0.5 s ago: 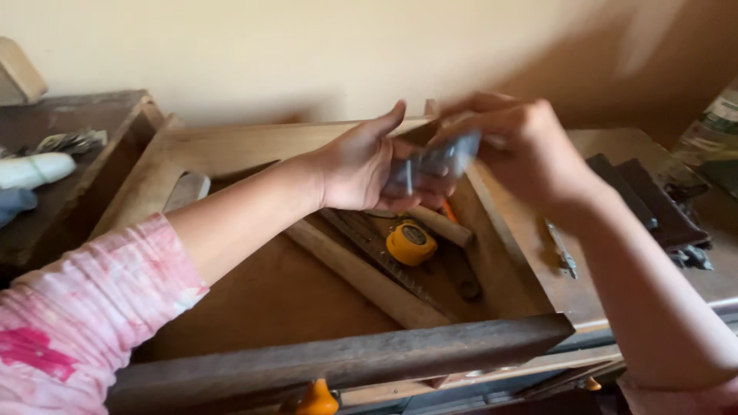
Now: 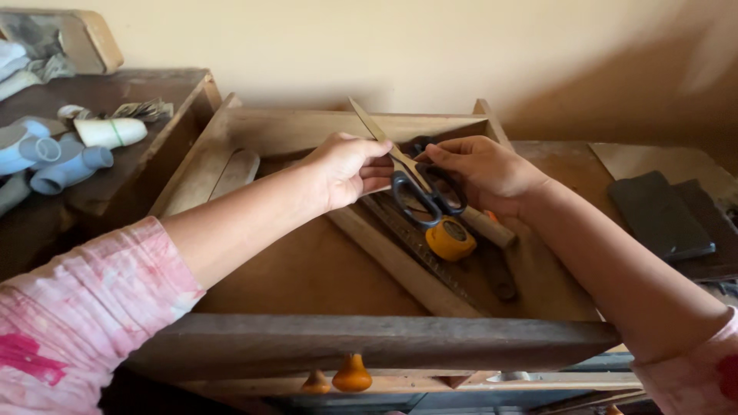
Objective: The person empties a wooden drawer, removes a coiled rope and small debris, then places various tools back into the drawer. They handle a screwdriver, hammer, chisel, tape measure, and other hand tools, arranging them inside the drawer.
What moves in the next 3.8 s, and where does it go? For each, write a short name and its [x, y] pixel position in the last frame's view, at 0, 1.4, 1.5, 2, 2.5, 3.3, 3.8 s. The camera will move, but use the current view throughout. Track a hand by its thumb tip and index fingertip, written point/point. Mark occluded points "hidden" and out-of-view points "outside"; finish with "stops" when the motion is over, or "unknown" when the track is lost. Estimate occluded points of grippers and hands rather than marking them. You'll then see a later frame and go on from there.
black-handled scissors: [409, 171] [391, 205] [395, 208] [351, 236] [256, 249] [228, 273] [228, 273]
left hand: [389, 142]/[396, 149] [382, 193]/[383, 190] [388, 194]/[392, 190] [294, 174]/[305, 186] [233, 202]/[251, 200] [293, 205]/[297, 210] [469, 214]/[463, 225]
right hand: [428, 151]/[413, 163] [414, 200]/[407, 199] [404, 200]/[402, 198] [336, 223]/[334, 204] [264, 235]/[266, 231] [314, 227]/[306, 227] [576, 200]/[569, 185]

